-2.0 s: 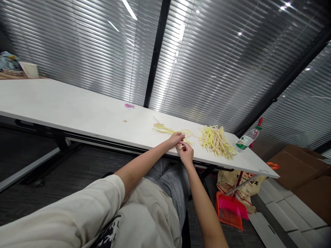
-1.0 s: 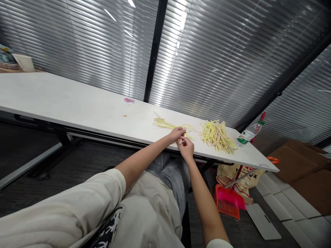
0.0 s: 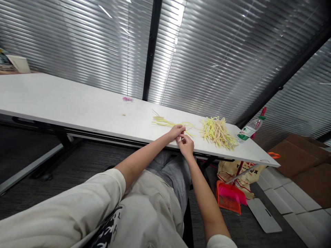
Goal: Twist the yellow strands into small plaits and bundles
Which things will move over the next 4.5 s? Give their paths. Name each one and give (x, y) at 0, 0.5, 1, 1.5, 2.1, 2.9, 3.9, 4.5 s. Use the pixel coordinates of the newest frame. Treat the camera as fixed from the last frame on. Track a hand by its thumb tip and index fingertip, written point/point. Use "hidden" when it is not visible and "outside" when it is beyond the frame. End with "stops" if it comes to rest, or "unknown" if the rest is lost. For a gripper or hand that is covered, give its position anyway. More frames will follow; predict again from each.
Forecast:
right hand: (179, 137)/(178, 136) (178, 138)/(177, 136) (179, 138)/(177, 136) (179, 139)/(177, 136) (178, 139)/(177, 136) (178, 139)/(177, 136) (189, 134)/(189, 129) (189, 134)/(191, 128)

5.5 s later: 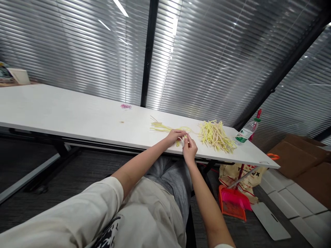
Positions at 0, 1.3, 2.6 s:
left hand: (187, 134)/(186, 135) (183, 130)/(183, 131) (180, 128)/(176, 132)
right hand: (187, 139)/(187, 134) (182, 138)/(182, 137) (193, 134)/(189, 136)

